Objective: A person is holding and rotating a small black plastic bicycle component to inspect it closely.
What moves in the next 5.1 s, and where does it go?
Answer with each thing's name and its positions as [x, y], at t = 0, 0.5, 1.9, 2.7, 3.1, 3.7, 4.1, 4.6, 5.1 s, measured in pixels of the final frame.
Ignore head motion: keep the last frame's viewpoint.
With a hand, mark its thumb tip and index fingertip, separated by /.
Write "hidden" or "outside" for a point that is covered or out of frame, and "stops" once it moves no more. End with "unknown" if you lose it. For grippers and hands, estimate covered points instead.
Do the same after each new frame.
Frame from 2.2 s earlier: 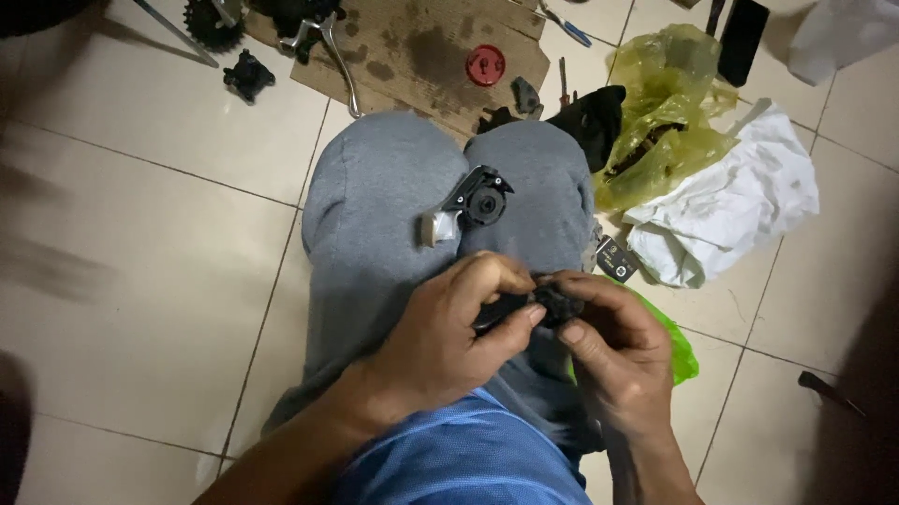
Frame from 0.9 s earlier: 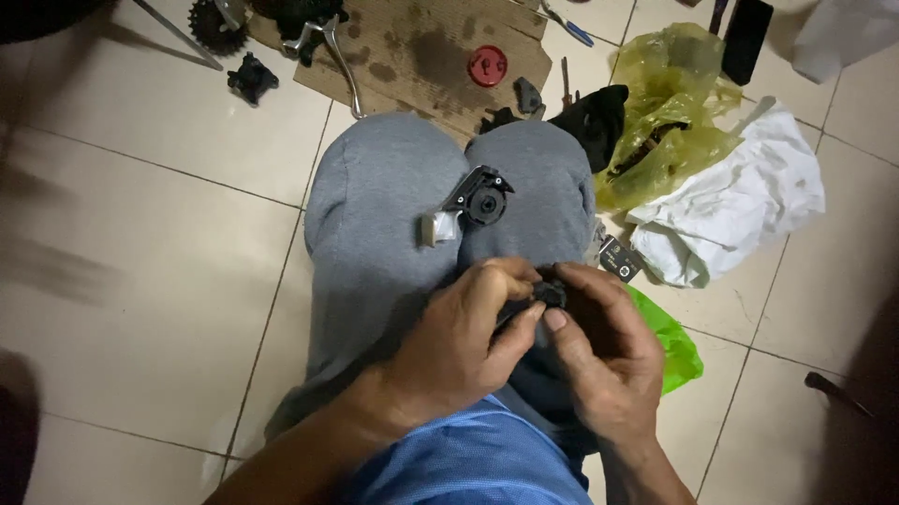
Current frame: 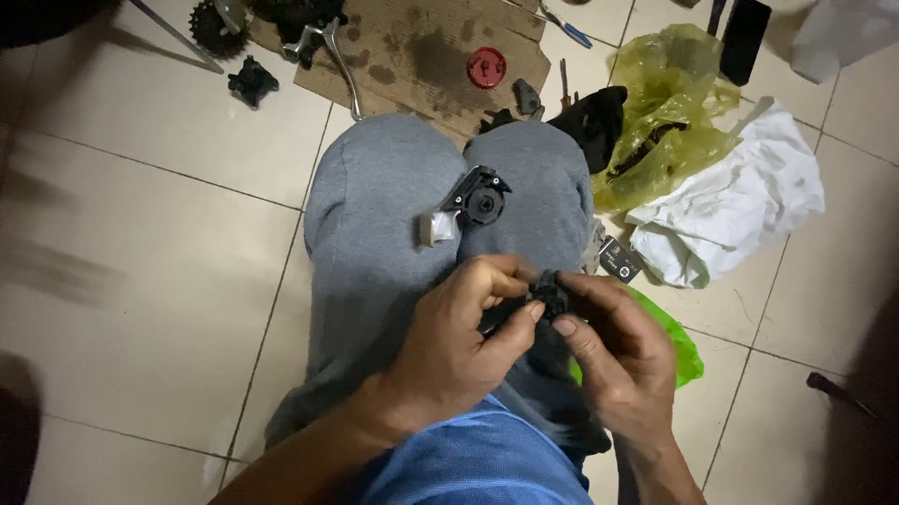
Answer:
left hand: [536, 312]/[520, 294] [538, 317]/[524, 297] [537, 320]/[529, 272] [538, 318]/[537, 269] [546, 314]/[541, 270] [530, 298]/[545, 273] [530, 292]/[535, 281] [542, 304]/[540, 298] [529, 289]/[528, 282]
right hand: [559, 321]/[565, 283] [566, 325]/[568, 281] [570, 316]/[556, 281] [557, 329]/[560, 291] [565, 312]/[569, 281] [557, 309]/[563, 275] [557, 310]/[560, 277] [561, 295]/[561, 278] [554, 297]/[559, 270]

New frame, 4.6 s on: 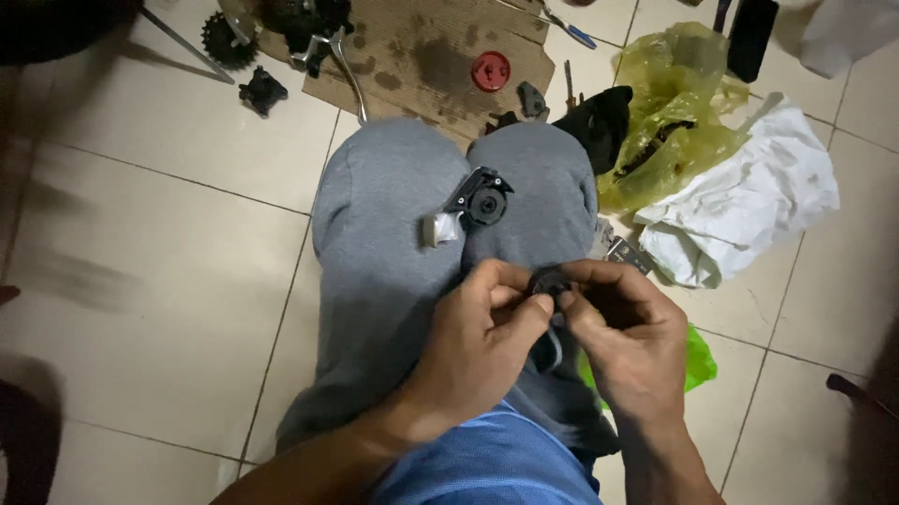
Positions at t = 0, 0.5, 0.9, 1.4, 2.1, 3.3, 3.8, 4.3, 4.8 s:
left hand: [545, 302]/[543, 296] [531, 288]/[531, 280] [535, 286]/[553, 272] [535, 289]/[553, 273] [524, 290]/[552, 254] [524, 296]/[547, 261] [535, 310]/[554, 274] [530, 308]/[552, 270] [535, 309]/[549, 289]
right hand: [564, 294]/[564, 276] [557, 295]/[562, 269] [577, 287]/[581, 263] [586, 287]/[573, 261] [555, 323]/[550, 255] [567, 300]/[550, 282] [554, 301]/[545, 291] [569, 305]/[552, 290] [562, 305]/[556, 301]

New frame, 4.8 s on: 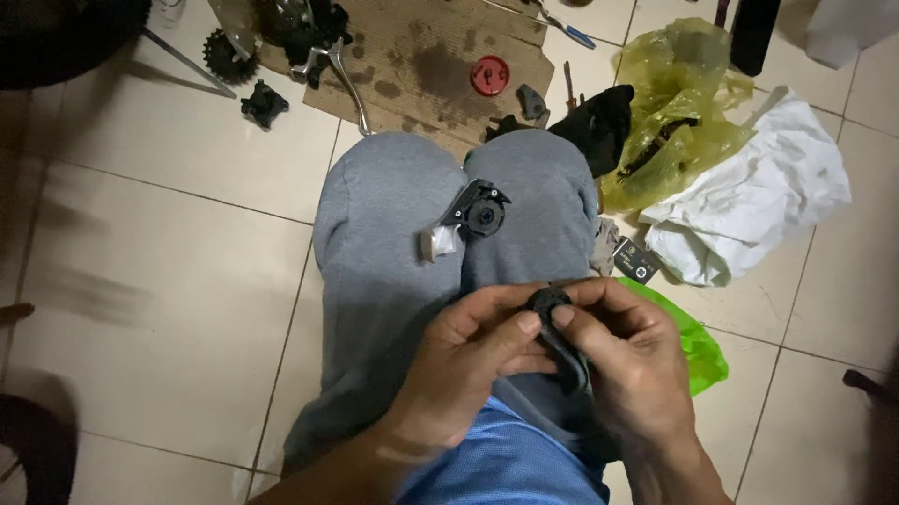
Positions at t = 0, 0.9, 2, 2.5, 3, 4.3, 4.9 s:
black plastic shifter lever with round hub: [548, 314] [544, 334] [547, 342] [529, 366] [432, 366] [474, 343] [512, 344]
black shifter body with silver lever: [475, 215] [475, 215] [475, 215] [475, 215] [475, 215] [542, 291] [545, 308]
left hand: [534, 320]/[548, 298] [522, 327]/[542, 299] [525, 337]/[533, 307] [508, 354]/[526, 328] [407, 358]/[428, 328] [447, 337]/[462, 308] [488, 331]/[516, 303]
right hand: [562, 314]/[556, 310] [578, 329]/[559, 308] [568, 341]/[535, 293] [614, 301]/[632, 258] [466, 281]/[465, 230] [549, 306]/[548, 261] [554, 318]/[550, 278]

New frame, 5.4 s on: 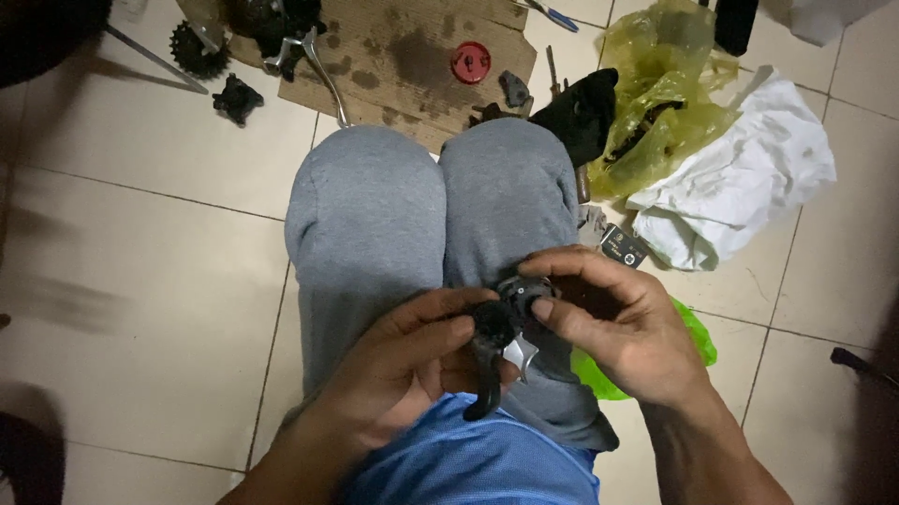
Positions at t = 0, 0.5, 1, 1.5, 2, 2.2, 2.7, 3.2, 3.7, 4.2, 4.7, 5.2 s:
black plastic shifter lever with round hub: [490, 341] [491, 347] [498, 338] [501, 331] [507, 327] [513, 331] [525, 334] [531, 335] [531, 334] [530, 330] [542, 322] [542, 321]
black shifter body with silver lever: [523, 304] [519, 305] [521, 294] [526, 289] [527, 284] [526, 284] [526, 285] [516, 297] [514, 304] [511, 304] [504, 315] [505, 313]
left hand: [462, 328]/[492, 302] [463, 335]/[493, 306] [472, 327]/[496, 298] [476, 320]/[501, 287] [480, 318]/[505, 291] [489, 322]/[509, 295] [487, 316]/[506, 288] [495, 323]/[501, 274] [504, 335]/[508, 279] [497, 334]/[505, 278] [485, 318]/[499, 272] [492, 322]/[504, 276]
right hand: [538, 309]/[523, 276] [524, 307]/[518, 273] [537, 301]/[537, 269] [534, 302]/[530, 273] [536, 330]/[538, 296] [529, 340]/[533, 319] [537, 331]/[539, 325] [541, 331]/[544, 323] [543, 328]/[546, 323] [545, 326]/[544, 321] [553, 316]/[552, 307] [554, 317]/[555, 311]

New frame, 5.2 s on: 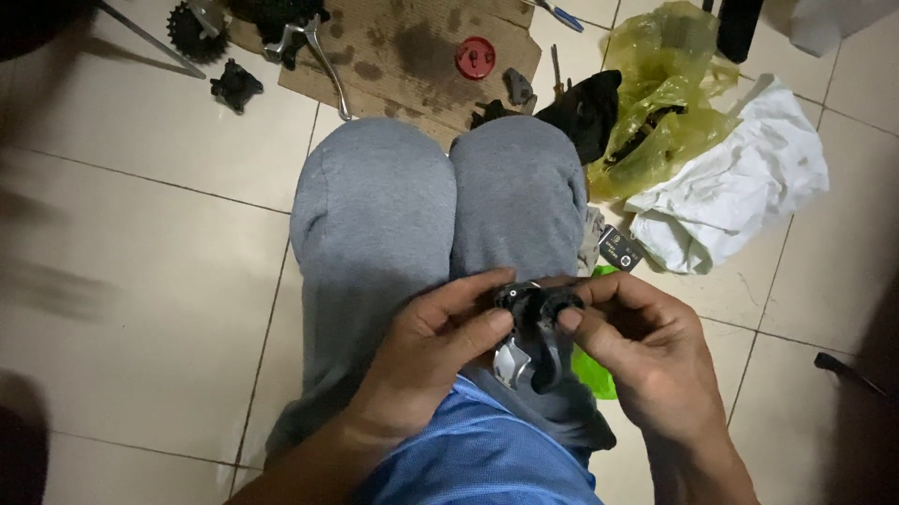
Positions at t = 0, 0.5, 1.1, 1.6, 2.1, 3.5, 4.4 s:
black shifter body with silver lever: [515, 311] [510, 305] [494, 304] [496, 311] [501, 311] [517, 322] [510, 318]
left hand: [504, 320]/[515, 274] [499, 311]/[503, 265] [499, 318]/[508, 270] [513, 329]/[515, 276] [499, 320]/[513, 274] [522, 335]/[521, 274] [514, 327]/[522, 280]
right hand: [565, 317]/[566, 311] [576, 310]/[580, 307] [561, 310]/[568, 307] [565, 316]/[570, 311] [568, 315]/[572, 311] [571, 315]/[584, 301] [570, 327]/[581, 303]

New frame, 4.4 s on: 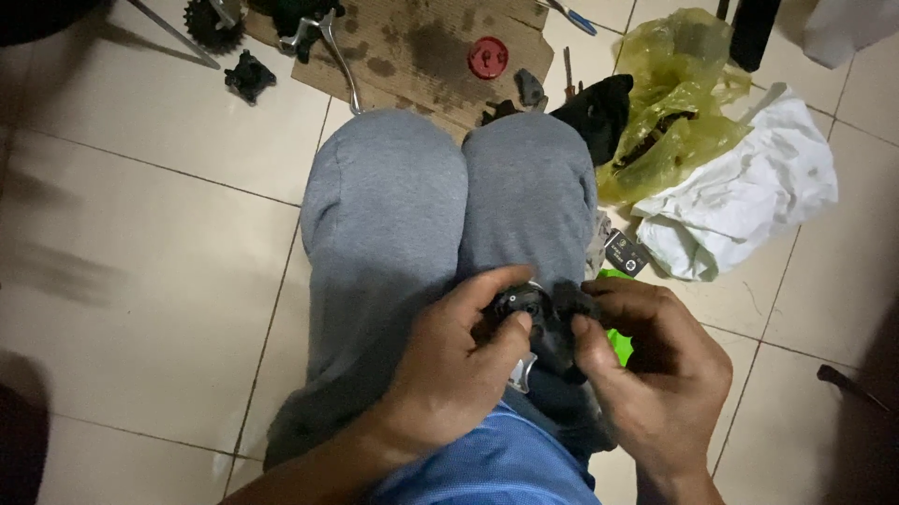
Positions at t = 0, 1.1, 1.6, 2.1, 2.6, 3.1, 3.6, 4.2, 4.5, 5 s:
black plastic shifter lever with round hub: [567, 314] [567, 319] [560, 319] [552, 308] [535, 312] [546, 319] stops
black shifter body with silver lever: [520, 311] [505, 313] [505, 307] [495, 316] [492, 318] [504, 335] [501, 344] [510, 351] [504, 349] [502, 352]
left hand: [524, 319]/[533, 274] [514, 318]/[520, 281] [509, 313]/[511, 278] [527, 309]/[530, 287] [527, 303]/[533, 303] [536, 308]/[548, 310] [526, 301]/[542, 310] [533, 317]/[548, 302] [529, 309]/[544, 295] [529, 311]/[542, 290]
right hand: [580, 322]/[592, 298] [577, 314]/[583, 305] [572, 313]/[577, 302] [562, 300]/[568, 296] [542, 311]/[544, 290] [556, 312]/[553, 292] [554, 331]/[544, 285] [553, 317]/[556, 298] [562, 317]/[554, 284] [568, 324]/[554, 301]

